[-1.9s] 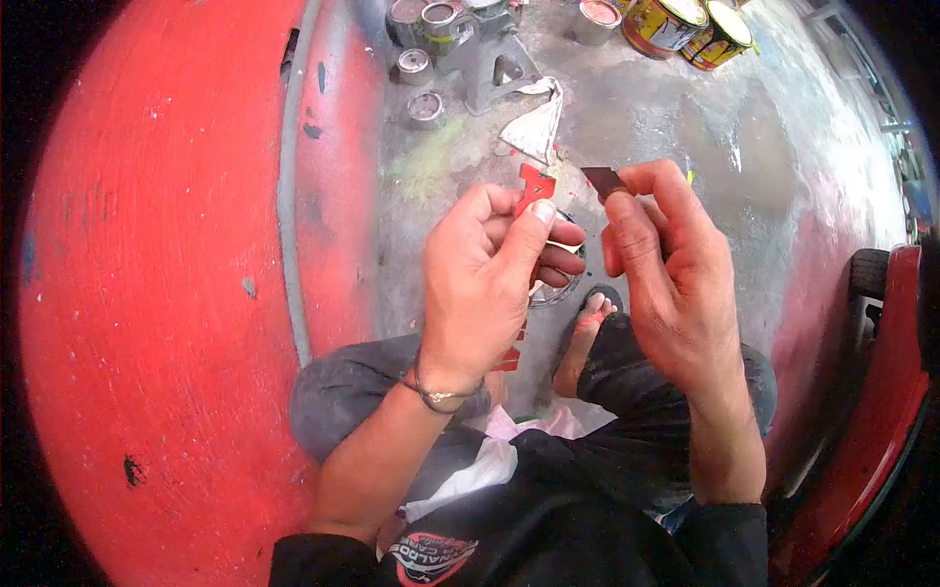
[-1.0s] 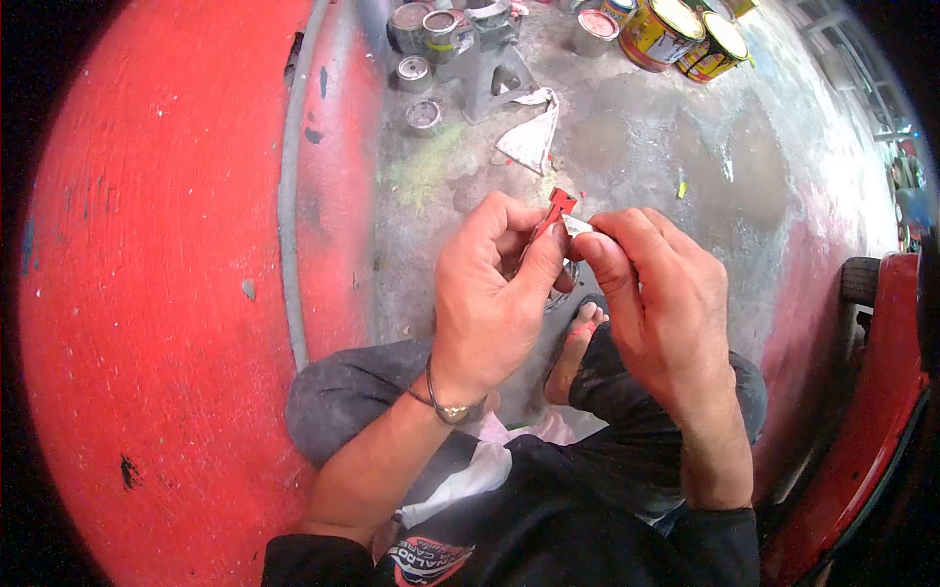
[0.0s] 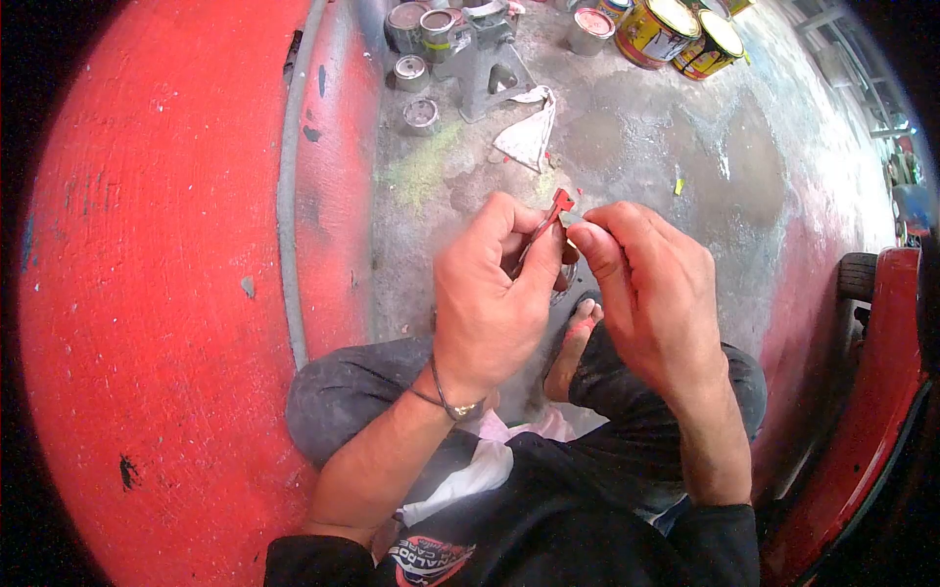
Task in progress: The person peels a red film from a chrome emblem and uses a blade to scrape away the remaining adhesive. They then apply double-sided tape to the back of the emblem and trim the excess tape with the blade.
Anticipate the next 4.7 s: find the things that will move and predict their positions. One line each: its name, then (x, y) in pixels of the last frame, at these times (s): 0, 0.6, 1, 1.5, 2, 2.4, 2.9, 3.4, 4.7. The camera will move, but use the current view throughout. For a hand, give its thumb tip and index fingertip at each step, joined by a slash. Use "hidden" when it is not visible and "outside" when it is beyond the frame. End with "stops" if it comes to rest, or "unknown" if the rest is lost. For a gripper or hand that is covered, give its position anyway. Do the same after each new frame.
chrome INNOVA emblem with red backing: (555, 211) (545, 206) (555, 211) (574, 249) (516, 139) (394, 176) (404, 181) (411, 176) (445, 160)
metal cutter blade: (573, 223) (568, 230) (570, 225) (638, 221) (705, 169) (619, 193) (595, 217) (584, 216) (570, 231)
left hand: (558, 228)/(551, 236) (553, 222)/(548, 230) (556, 229)/(548, 239) (578, 261)/(576, 266) (576, 253)/(570, 246) (515, 199)/(528, 197) (520, 188)/(535, 201) (533, 197)/(531, 202) (542, 206)/(541, 221)
right hand: (581, 236)/(596, 235) (577, 244)/(591, 244) (571, 243)/(592, 242) (609, 238)/(614, 226) (665, 167)/(642, 174) (571, 199)/(553, 206) (598, 243)/(607, 227) (591, 239)/(596, 225) (601, 250)/(596, 233)

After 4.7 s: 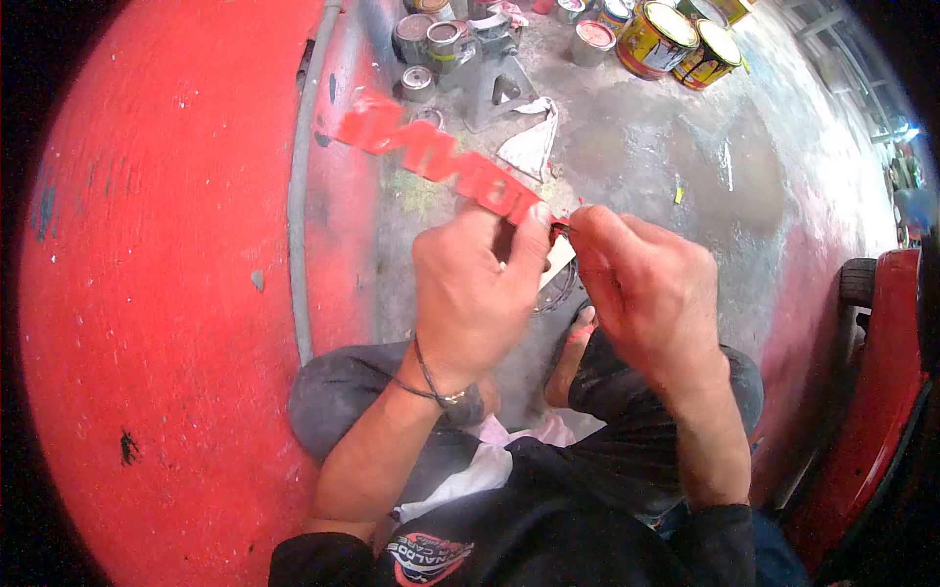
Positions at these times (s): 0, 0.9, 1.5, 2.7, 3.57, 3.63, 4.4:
chrome INNOVA emblem with red backing: (448, 163) (416, 194) (434, 231) (425, 205) (447, 200) (435, 197) (465, 196)
metal cutter blade: (564, 229) (567, 209) (568, 208) (612, 215) (575, 266) (555, 294) (666, 228)
left hand: (538, 206)/(538, 220) (528, 195)/(529, 203) (534, 202)/(536, 208) (519, 197)/(538, 202) (538, 212)/(559, 224) (528, 205)/(548, 216) (551, 215)/(553, 203)
right hand: (594, 247)/(589, 231) (588, 231)/(584, 209) (581, 227)/(583, 221) (586, 232)/(593, 201) (565, 276)/(572, 263) (549, 300)/(555, 289) (599, 243)/(608, 210)

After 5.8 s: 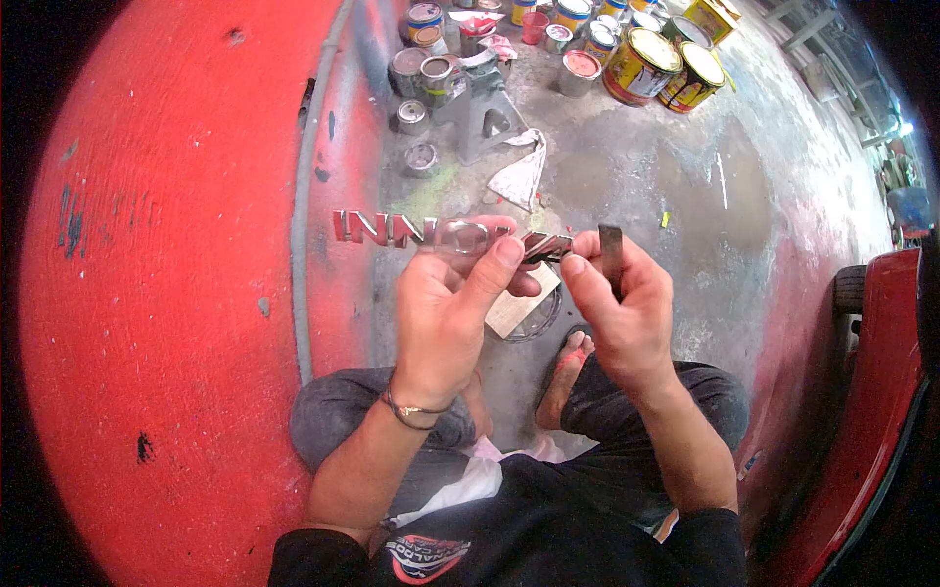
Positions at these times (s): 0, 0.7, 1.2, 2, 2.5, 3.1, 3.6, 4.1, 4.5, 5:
chrome INNOVA emblem with red backing: (452, 235) (422, 184) (466, 208) (501, 205) (476, 215) (516, 256) (502, 248) (502, 251) (504, 260) (503, 267)
metal cutter blade: (611, 255) (565, 276) (516, 303) (523, 305) (528, 313) (517, 364) (517, 346) (515, 345) (509, 347) (500, 353)
left hand: (506, 242)/(509, 226) (483, 245)/(493, 255) (488, 257)/(479, 282) (507, 274)/(495, 284) (489, 267)/(478, 292) (507, 313)/(492, 326) (506, 300)/(488, 322) (492, 307)/(483, 316) (505, 306)/(484, 317) (501, 312)/(485, 328)
right hand: (565, 262)/(566, 256) (560, 307)/(565, 285) (536, 318)/(531, 289) (544, 315)/(537, 295) (533, 336)/(533, 306) (530, 374)/(531, 346) (533, 350)/(538, 348) (525, 356)/(530, 354) (525, 357)/(531, 355) (522, 364)/(516, 342)

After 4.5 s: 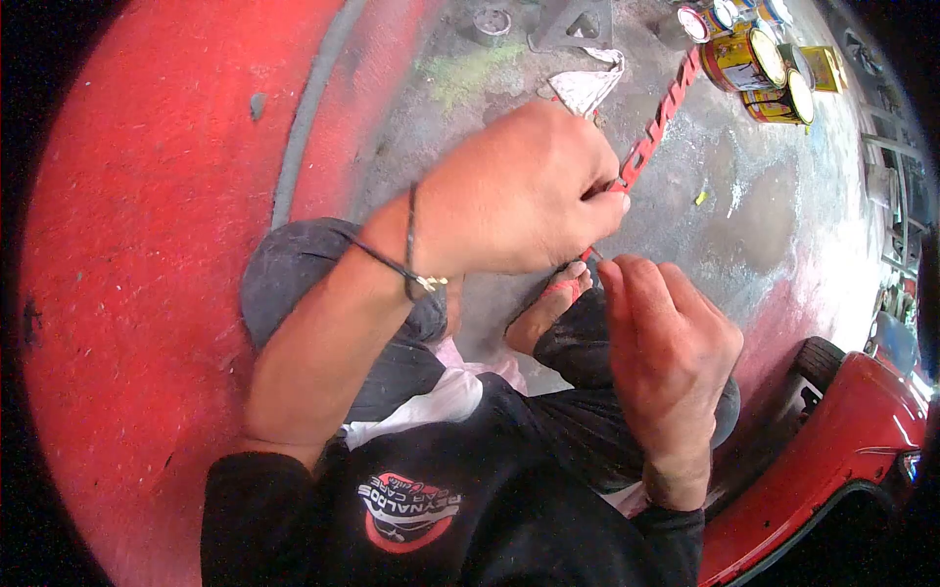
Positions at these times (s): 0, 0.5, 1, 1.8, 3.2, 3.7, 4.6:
chrome INNOVA emblem with red backing: (643, 151) (628, 159) (641, 120) (632, 147) outside (663, 15) outside
metal cutter blade: (598, 257) (585, 260) (628, 254) (594, 257) (735, 271) (655, 287) (727, 302)
left hand: (624, 204)/(576, 207) (605, 210)/(564, 220) (625, 178)/(582, 203) (617, 204)/(580, 225) (696, 74)/(681, 114) (690, 120)/(661, 165) (693, 91)/(683, 141)
right hand: (614, 277)/(623, 277) (604, 283)/(617, 255) (647, 280)/(655, 262) (608, 288)/(630, 253) (701, 204)/(745, 166) (686, 247)/(709, 181) (677, 249)/(700, 228)

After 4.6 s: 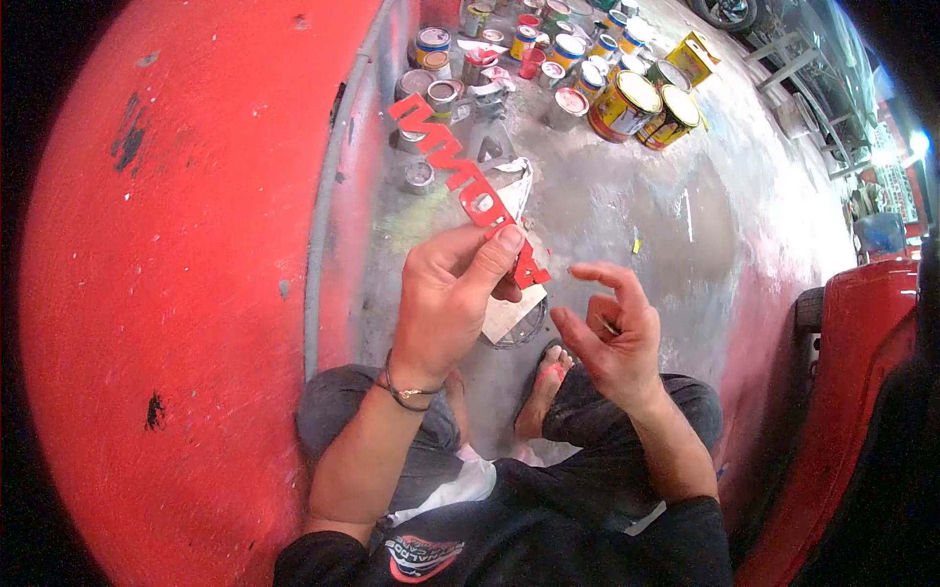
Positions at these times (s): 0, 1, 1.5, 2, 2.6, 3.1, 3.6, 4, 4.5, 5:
chrome INNOVA emblem with red backing: (468, 186) (465, 181) outside hidden outside (655, 104) (550, 368) (573, 479) (608, 423) (603, 436)
metal cutter blade: (609, 326) (620, 202) (705, 205) (786, 161) (842, 49) (712, 310) (658, 380) (662, 428) (647, 426) (630, 444)
left hand: (514, 233)/(527, 257) (500, 179)/(518, 177) outside unknown
right hand: (561, 312)/(572, 292) (586, 198)/(555, 198) (679, 191)/(651, 187) (751, 123)/(720, 129) (794, 3)/outside (707, 236)/(738, 209) (652, 399)/(631, 387) (638, 432)/(626, 430) (648, 439)/(633, 440) (634, 457)/(628, 446)

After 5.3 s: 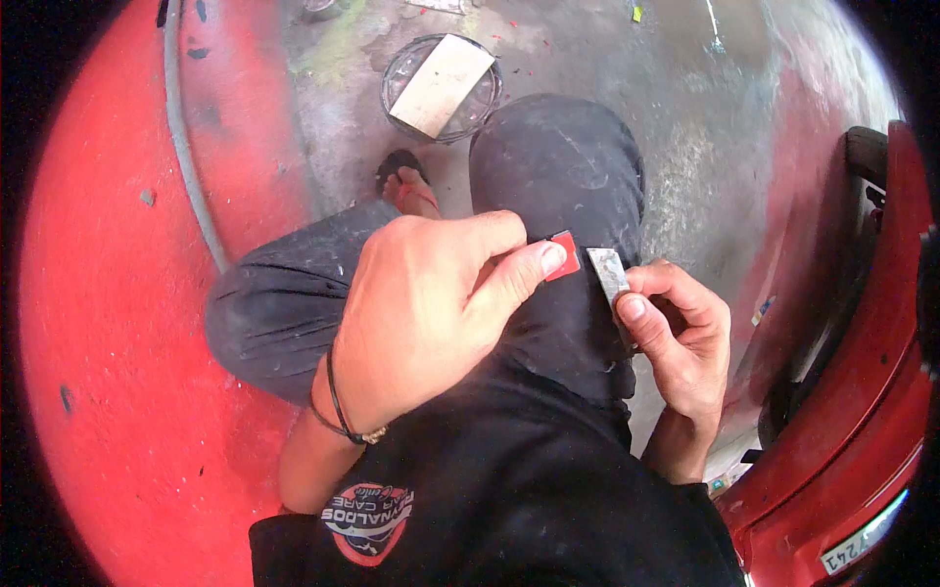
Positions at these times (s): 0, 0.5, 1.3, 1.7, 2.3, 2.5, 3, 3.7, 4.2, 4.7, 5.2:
chrome INNOVA emblem with red backing: (558, 252) (556, 263) (556, 261) (558, 261) (338, 254) (242, 98) outside (232, 43) (191, 68) (190, 65) (209, 58)
metal cutter blade: (611, 280) (606, 296) (601, 296) (599, 290) (407, 182) outside outside outside outside stops
left hand: (543, 251)/(497, 278) (555, 257)/(508, 272) (555, 258)/(516, 269) (552, 257)/(511, 267) (326, 267)/(323, 226) (224, 117)/(241, 74) outside (243, 49)/(228, 10) (212, 68)/(194, 29) (212, 60)/(195, 23) (228, 60)/(217, 18)
right hand: (622, 304)/(618, 292) (612, 311)/(614, 315) (611, 309)/(608, 311) (610, 303)/(611, 299) (456, 194)/(439, 163) outside outside outside outside outside outside

